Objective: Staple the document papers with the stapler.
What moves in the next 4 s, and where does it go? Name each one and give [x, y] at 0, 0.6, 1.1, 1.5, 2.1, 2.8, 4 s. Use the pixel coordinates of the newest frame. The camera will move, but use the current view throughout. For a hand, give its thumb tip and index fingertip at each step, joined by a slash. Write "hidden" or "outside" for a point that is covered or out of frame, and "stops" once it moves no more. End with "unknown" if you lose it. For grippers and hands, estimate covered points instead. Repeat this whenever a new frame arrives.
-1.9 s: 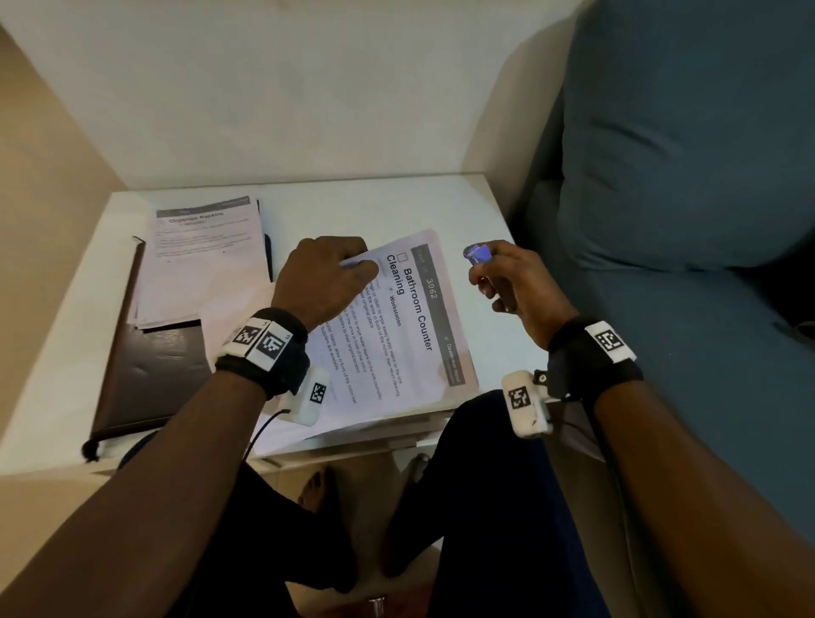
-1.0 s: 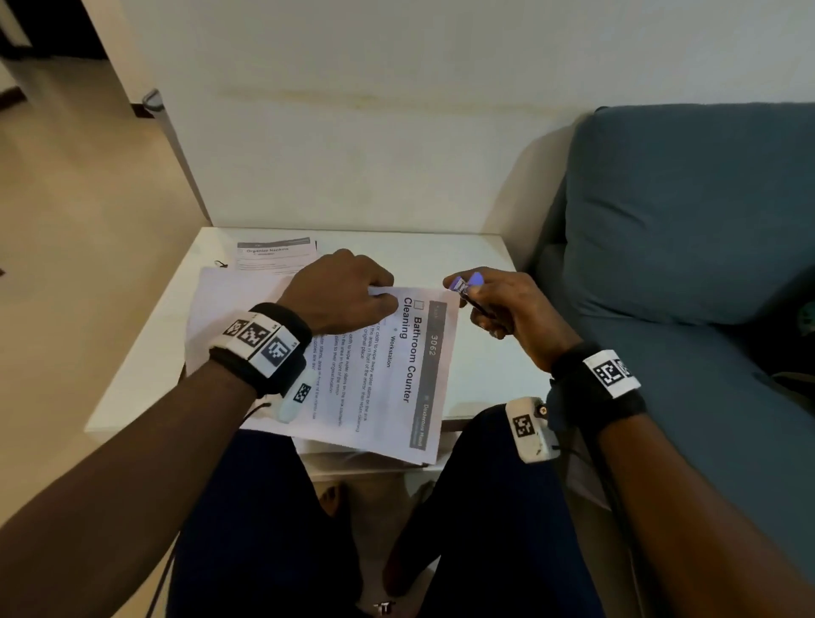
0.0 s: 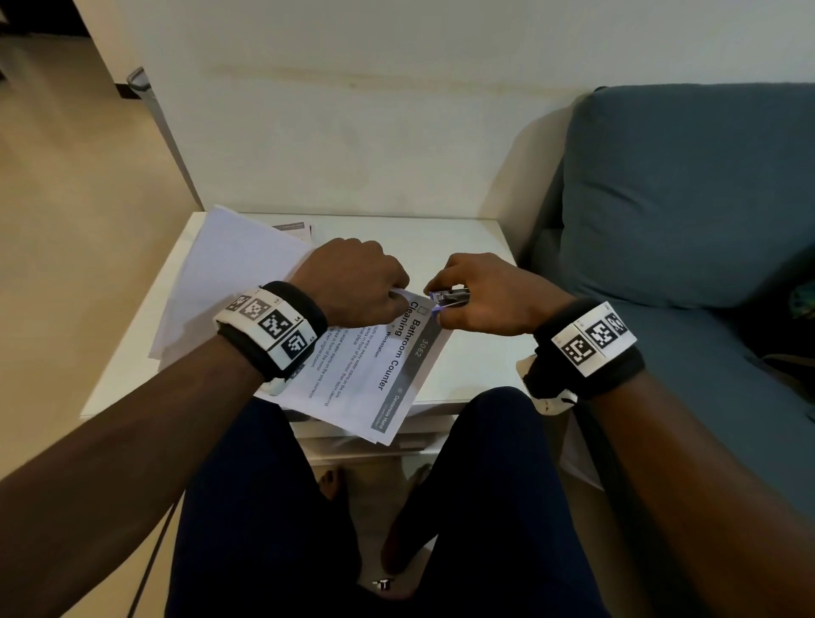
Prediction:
Bathroom Counter Cleaning document: [318, 339] [320, 338] [327, 339] [327, 340] [332, 340] [392, 315] [412, 314]
small blue and grey stapler: [450, 298] [463, 294] [461, 292] [460, 292] [465, 290] [488, 291] hidden
left hand: [399, 287]/[377, 296] [387, 276]/[362, 288] [397, 274]/[374, 287] [396, 273]/[367, 288] [395, 273]/[365, 285] [350, 262]/[358, 265] [374, 283]/[381, 276]
right hand: [436, 311]/[427, 296] [441, 301]/[435, 290] [442, 296]/[433, 288] [440, 294]/[431, 290] [442, 299]/[434, 275] [487, 267]/[470, 278] [465, 276]/[476, 299]

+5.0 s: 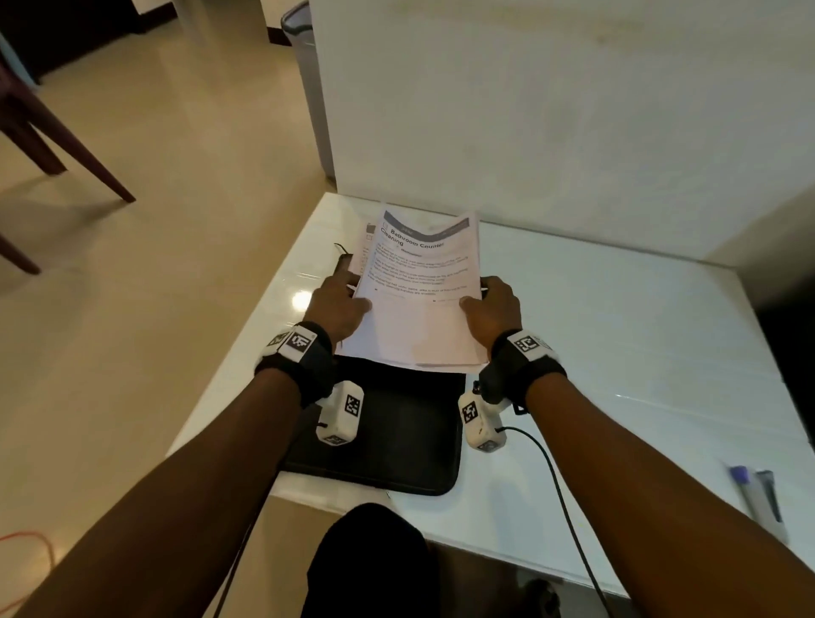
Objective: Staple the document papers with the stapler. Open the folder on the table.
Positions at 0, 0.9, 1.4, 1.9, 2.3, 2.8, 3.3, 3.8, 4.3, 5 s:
Bathroom Counter Cleaning document: [418, 291] [419, 301] [446, 301] [597, 328] [613, 351] [627, 320] stops
stack of printed papers: [363, 252] [363, 252] [462, 308] [640, 342] [633, 360] [559, 333] [559, 333] hidden hidden hidden
dark leather zip folder: [388, 401] [388, 401] [388, 401] [388, 401] [388, 401] [388, 401] [384, 376] [377, 375] stops
left hand: [367, 299]/[360, 274] [361, 312]/[349, 258] [398, 327]/[379, 289] [556, 340]/[533, 297] [582, 370]/[557, 323] [495, 362]/[472, 337] [387, 362]/[361, 308] [381, 365]/[362, 301] [377, 365]/[359, 304] [361, 345]/[345, 295]
right hand: [467, 298]/[474, 286] [459, 318]/[464, 319] [503, 330]/[506, 319] [667, 365]/[664, 347] [673, 387]/[676, 376] [594, 378]/[606, 352] [405, 299]/[410, 296] [342, 251]/[355, 242] [361, 245]/[365, 237] [349, 249]/[359, 241]

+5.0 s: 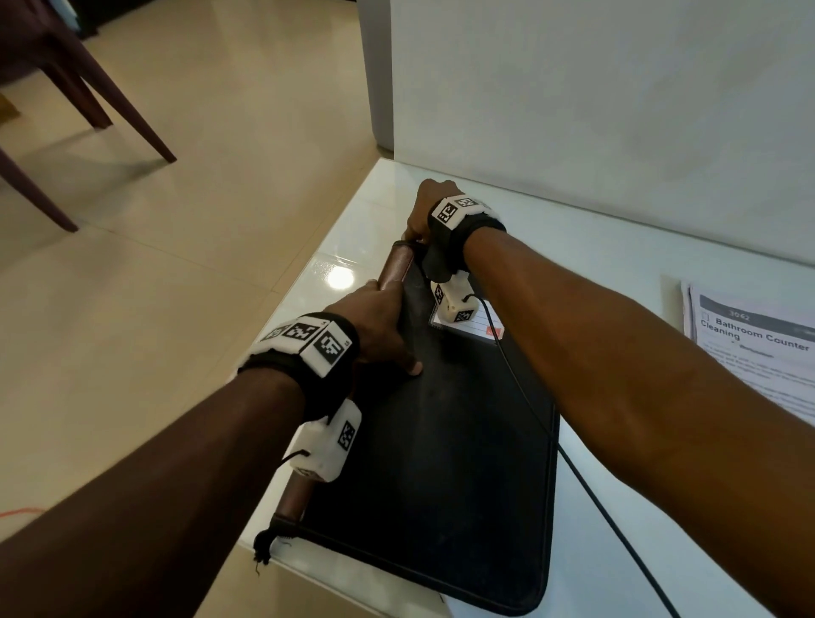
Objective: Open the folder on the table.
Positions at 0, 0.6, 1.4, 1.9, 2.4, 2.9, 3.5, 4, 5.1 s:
dark leather zip folder: [433, 418] [433, 415] [521, 441] [554, 457] [551, 456] stops
left hand: [415, 366]/[397, 293] [414, 355]/[408, 281] [493, 355]/[467, 304] [495, 299]/[459, 302] [492, 306]/[493, 260] [499, 306]/[488, 256] [498, 307]/[477, 259] [498, 306]/[482, 258] [494, 301]/[482, 258]
right hand: [405, 232]/[419, 223] [414, 228]/[421, 218] [485, 255]/[492, 259] [498, 256]/[493, 257] [500, 261]/[495, 263] [508, 263]/[499, 265] [500, 257]/[486, 254] [493, 260]/[483, 257] [613, 294]/[598, 294]

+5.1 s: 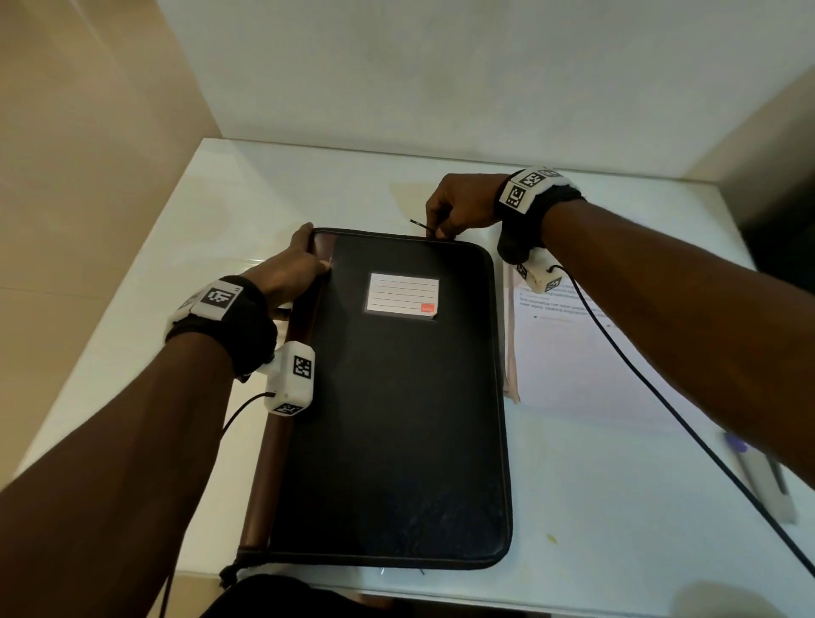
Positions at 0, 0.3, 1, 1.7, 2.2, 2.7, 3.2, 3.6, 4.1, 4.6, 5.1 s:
dark leather zip folder: [388, 389] [385, 385] [377, 392] [370, 383] [367, 379] [350, 362] [351, 375] [349, 378] [350, 374] [355, 370] [354, 367]
left hand: [325, 263]/[311, 222] [326, 263]/[313, 223] [325, 263]/[314, 223] [325, 264]/[312, 225] [317, 260]/[309, 227] [282, 246]/[265, 201] [306, 294]/[302, 271] [330, 334]/[292, 276] [333, 338]/[294, 275] [328, 331]/[293, 271] [325, 327]/[288, 269]
right hand: [442, 233]/[431, 235] [473, 238]/[463, 241] [494, 250]/[489, 255] [491, 303]/[495, 293] [494, 311]/[492, 299] [470, 278]/[460, 278] [453, 273]/[448, 272] [442, 268]/[442, 271] [454, 288]/[443, 272] [446, 264]/[431, 253] [439, 258]/[426, 251]

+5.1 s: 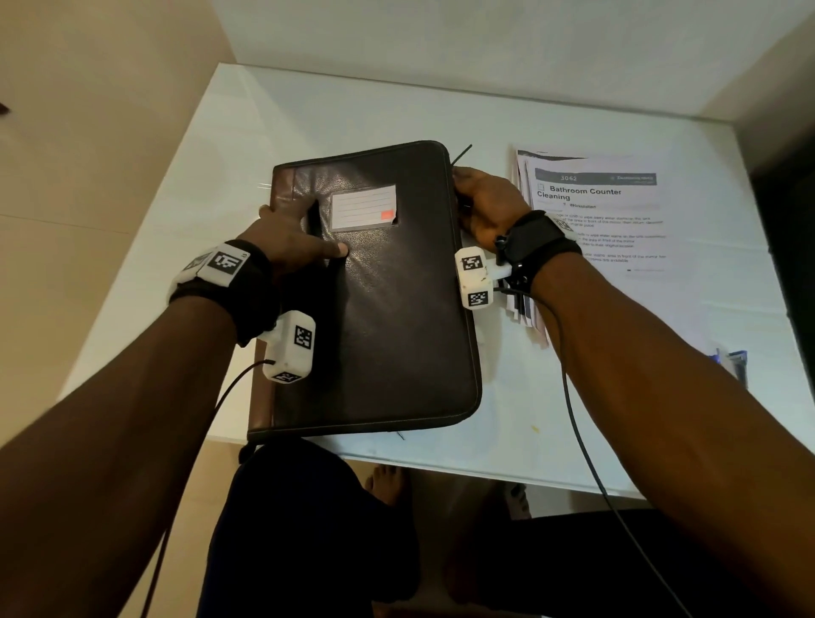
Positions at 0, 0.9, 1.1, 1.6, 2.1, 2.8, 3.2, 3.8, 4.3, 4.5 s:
left hand: [341, 247]/[306, 194] [345, 254]/[311, 196] [344, 256]/[311, 198] [345, 256]/[309, 197] [346, 256]/[312, 201] [406, 301]/[359, 227] [448, 316]/[417, 235] [479, 307]/[437, 230] stops
right hand: [449, 185]/[437, 178] [459, 235]/[455, 231] [463, 246]/[453, 229] [458, 233]/[453, 226] [460, 238]/[455, 228] [468, 237]/[458, 233] [462, 232]/[454, 225] [467, 232]/[454, 223] stops

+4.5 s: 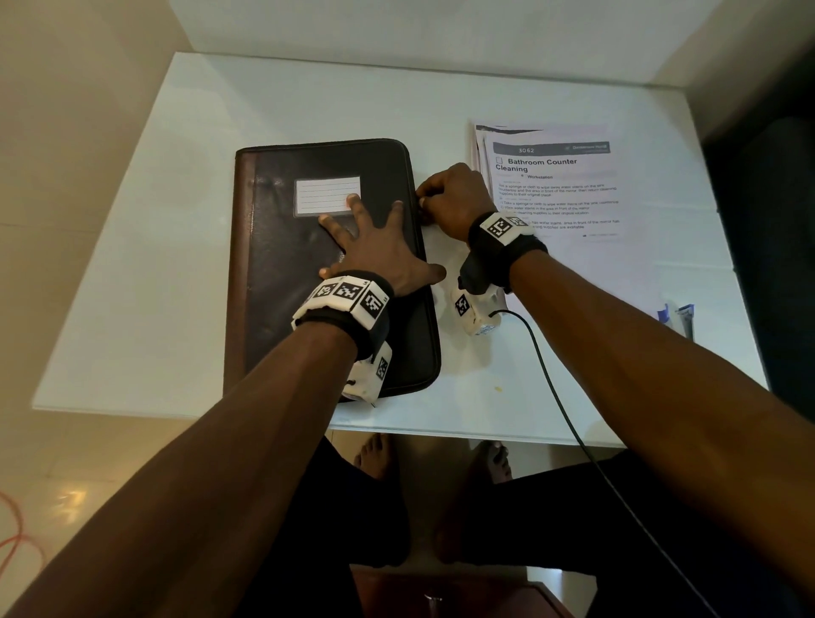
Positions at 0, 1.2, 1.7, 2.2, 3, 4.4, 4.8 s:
dark leather zip folder: [329, 264] [325, 265] [329, 265] [330, 271] [332, 291] [361, 289] [363, 298]
left hand: [442, 274]/[399, 205] [431, 277]/[396, 209] [413, 279]/[394, 211] [402, 330]/[386, 267] [361, 409]/[302, 344] [384, 403]/[351, 361] [342, 413]/[339, 356]
right hand: [427, 202]/[416, 200] [428, 215]/[418, 219] [436, 276]/[431, 277] [451, 334]/[442, 335] [456, 357]/[445, 351] [487, 373]/[479, 378] [452, 391]/[444, 394]

